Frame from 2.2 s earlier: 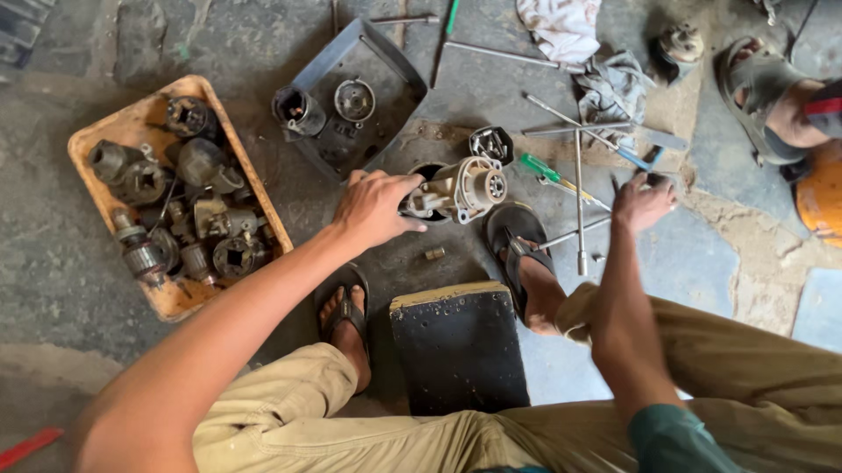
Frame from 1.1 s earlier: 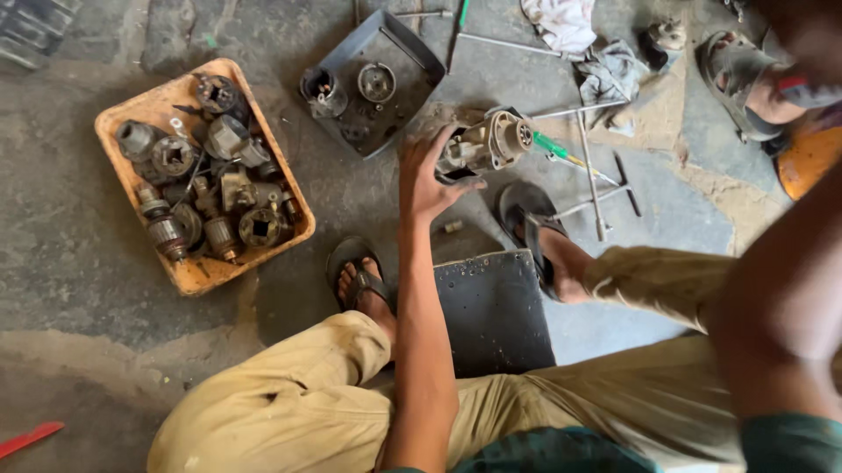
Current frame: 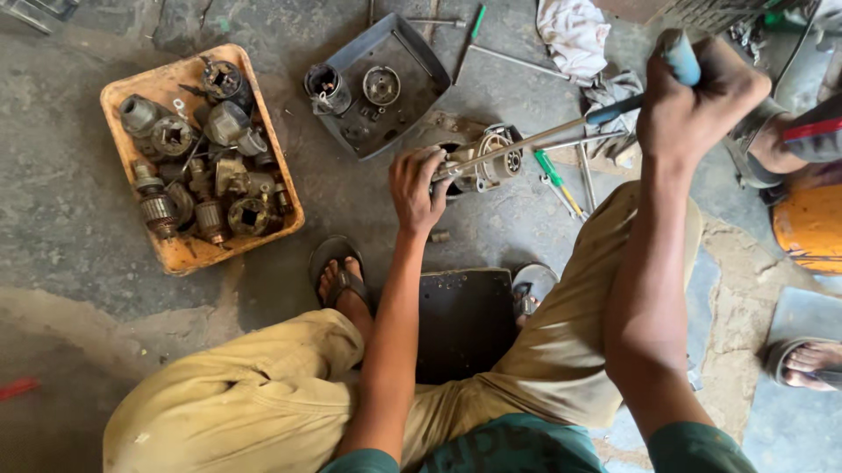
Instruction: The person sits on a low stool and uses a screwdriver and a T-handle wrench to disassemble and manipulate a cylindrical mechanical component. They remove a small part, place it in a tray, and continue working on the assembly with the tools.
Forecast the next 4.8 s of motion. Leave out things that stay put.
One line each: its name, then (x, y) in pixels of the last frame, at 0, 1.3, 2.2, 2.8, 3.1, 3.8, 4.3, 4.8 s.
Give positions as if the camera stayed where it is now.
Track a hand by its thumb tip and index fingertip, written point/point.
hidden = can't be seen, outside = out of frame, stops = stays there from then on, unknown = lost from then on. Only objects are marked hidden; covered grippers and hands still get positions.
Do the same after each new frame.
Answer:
T-handle wrench with blue grip: (579, 122) (589, 126) (600, 138) (591, 134) (593, 140) (584, 126) (579, 116) (574, 120)
left hand: (449, 175)/(439, 153) (475, 182)/(451, 148) (471, 182)/(457, 152) (474, 193)/(473, 140) (471, 191)/(470, 146) (463, 187)/(461, 144) (574, 216)/(586, 209) (549, 172)/(545, 168)
right hand: (670, 56)/(666, 77) (689, 56)/(696, 76) (728, 53)/(715, 79) (688, 46)/(686, 106) (687, 71)/(694, 117) (661, 70)/(677, 101) (602, 124)/(671, 49) (594, 157)/(639, 83)

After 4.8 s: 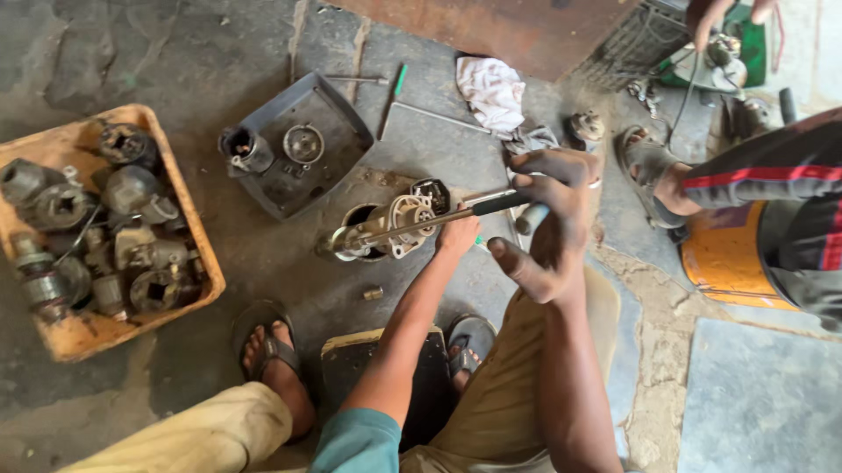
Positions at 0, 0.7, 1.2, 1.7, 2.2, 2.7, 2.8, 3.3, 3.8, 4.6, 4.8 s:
T-handle wrench with blue grip: (467, 212) (468, 214) (476, 190) (494, 212) (483, 220) (477, 182) (468, 184) (467, 140) (452, 145) (454, 148) (470, 142)
metal starter motor housing: (389, 227) (389, 227) (389, 227) (403, 219) (405, 227) (396, 220) (396, 215) (395, 211) (393, 213) stops
green-handled screwdriver with yellow shaft: (484, 244) (630, 90) hidden hidden hidden hidden hidden hidden hidden hidden hidden
left hand: (481, 220)/(477, 215) (601, 127)/(587, 75) (454, 280)/(442, 276) (392, 254)/(388, 196) (381, 254)/(402, 213) (387, 239)/(383, 201) (386, 237)/(377, 200) (385, 234)/(369, 190) (383, 237)/(371, 198) (393, 234)/(369, 199) (390, 231)/(368, 207)
right hand: (489, 246)/(522, 179) (493, 232)/(521, 176) (529, 146)/(544, 121) (591, 141)/(582, 191) (567, 191)/(569, 217) (636, 162)/(582, 100) (640, 107)/(596, 160) (570, 48)/(538, 88) (533, 100)/(525, 89) (575, 91)/(518, 108) (566, 94)/(529, 91)

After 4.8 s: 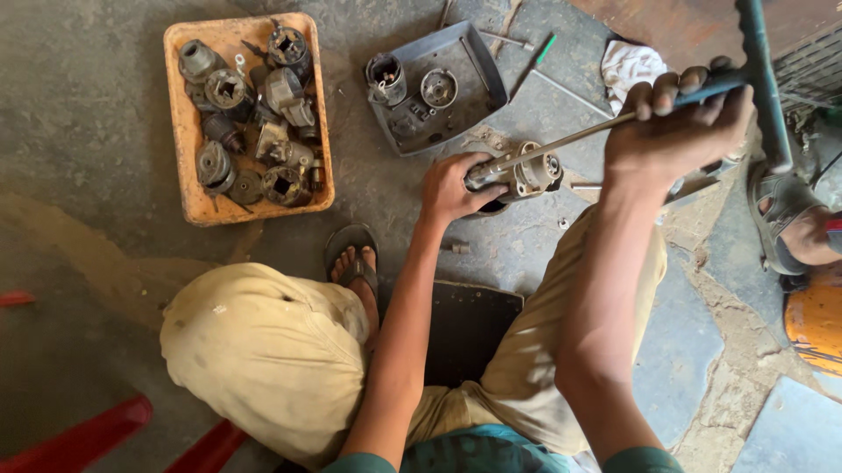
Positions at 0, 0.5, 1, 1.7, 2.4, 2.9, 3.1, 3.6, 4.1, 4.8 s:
T-handle wrench with blue grip: (625, 118) (617, 129) (616, 128) (624, 136) (611, 136) (614, 122) (605, 142) (608, 129) (622, 126) (624, 131)
right hand: (757, 89)/(717, 77) (750, 50)/(699, 84) (759, 63)/(711, 81) (757, 68)/(727, 76) (741, 68)/(704, 91) (758, 128)/(717, 87) (766, 56)/(687, 101) (769, 92)/(702, 93) (724, 111)/(716, 97) (739, 129)/(712, 96)

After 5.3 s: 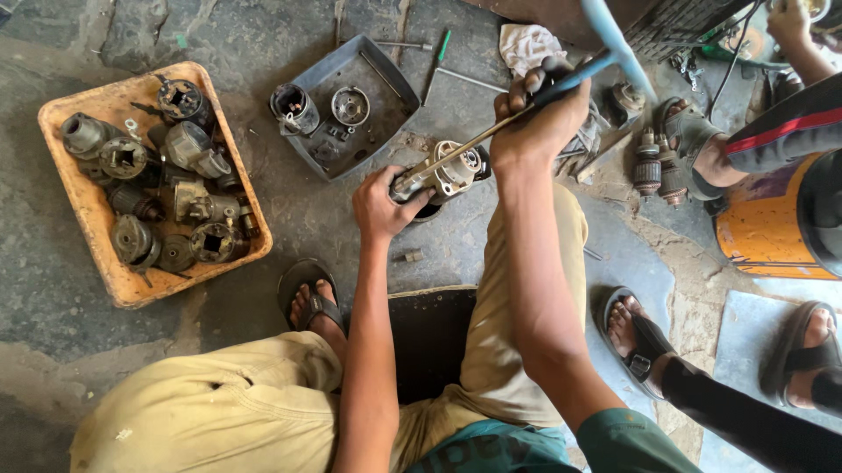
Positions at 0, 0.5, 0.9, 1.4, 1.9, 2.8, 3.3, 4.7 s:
T-handle wrench with blue grip: (516, 116) (518, 103) (510, 121) (514, 103) (517, 120) (519, 113) (514, 96) (515, 111)
left hand: (433, 191)/(407, 173) (430, 190)/(406, 173) (430, 189)/(405, 171) (429, 189)/(405, 172) (417, 189)/(399, 168) (400, 187)/(396, 172) stops
right hand: (588, 67)/(553, 69) (603, 54)/(569, 61) (590, 61)/(545, 62) (587, 60)/(569, 66) (613, 77)/(569, 66) (605, 82)/(566, 67) (590, 53)/(554, 60) (616, 77)/(572, 75)

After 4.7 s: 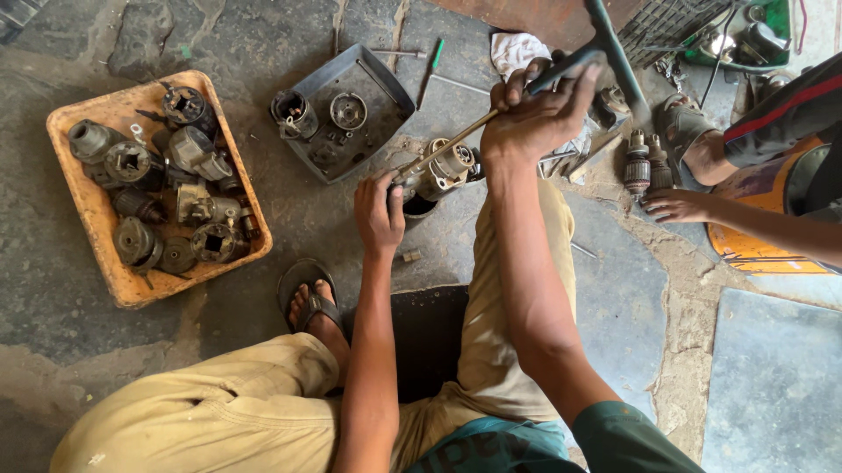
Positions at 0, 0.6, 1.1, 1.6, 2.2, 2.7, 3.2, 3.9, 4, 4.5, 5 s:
T-handle wrench with blue grip: (505, 108) (498, 112) (517, 122) (535, 122) (556, 163) (527, 166) (517, 178) (586, 113) (590, 69) (526, 140) (545, 180)
metal starter motor housing: (437, 171) (436, 170) (439, 170) (437, 170) (430, 177) (430, 177) (430, 177) (435, 172) (436, 173) (444, 192) (446, 190)
small metal bolt: hidden hidden hidden (394, 171) (334, 167) hidden hidden hidden hidden hidden hidden
low black stool: (424, 343) (424, 343) (424, 343) (424, 343) (424, 343) (424, 343) (426, 344) (404, 348) stops
left hand: (397, 186)/(393, 172) (397, 185)/(394, 172) (397, 183)/(393, 173) (394, 174)/(388, 163) (342, 162)/(332, 157) (316, 155)/(296, 165) (407, 305)/(401, 309) (439, 200)/(409, 167) (437, 201)/(410, 173) (437, 211)/(412, 184) (439, 210)/(414, 184)
right hand: (599, 73)/(558, 72) (566, 43)/(524, 60) (608, 50)/(571, 68) (632, 62)/(606, 72) (686, 81)/(648, 102) (654, 104)/(611, 122) (629, 136)/(574, 145) (833, 42)/(704, 70) outside/(702, 91) (641, 73)/(594, 117) (663, 136)/(616, 165)

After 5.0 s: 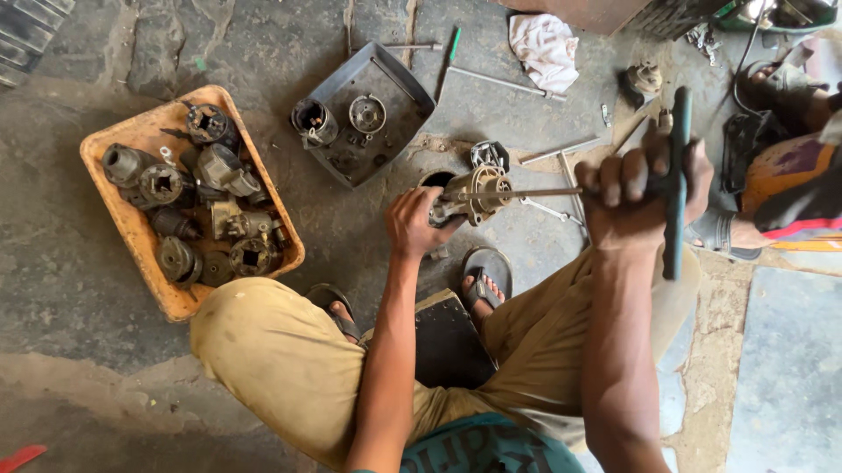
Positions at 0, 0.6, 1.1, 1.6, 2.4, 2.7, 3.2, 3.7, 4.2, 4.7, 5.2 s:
T-handle wrench with blue grip: (579, 191) (588, 157) (598, 148) (594, 152) (585, 137) (574, 125) (549, 109) (520, 94) (518, 116) (527, 118) (519, 122)
metal starter motor housing: (474, 196) (475, 193) (476, 190) (482, 186) (476, 178) (473, 189) (469, 181) (465, 181) (456, 188) stops
left hand: (467, 213)/(439, 188) (473, 206)/(446, 181) (477, 211)/(458, 163) (463, 211)/(460, 167) (462, 208)/(458, 163) (452, 212)/(460, 169) (455, 206)/(448, 170) (456, 205)/(441, 171) (451, 208)/(431, 169) stops
right hand: (705, 146)/(654, 175) (684, 99)/(658, 116) (654, 94)/(694, 113) (675, 103)/(687, 126) (684, 100)/(672, 110) (631, 79)/(648, 87) (682, 60)/(631, 43) (586, 37)/(561, 35) (562, 84)/(578, 76) (588, 72)/(573, 76) (596, 38)/(561, 73)

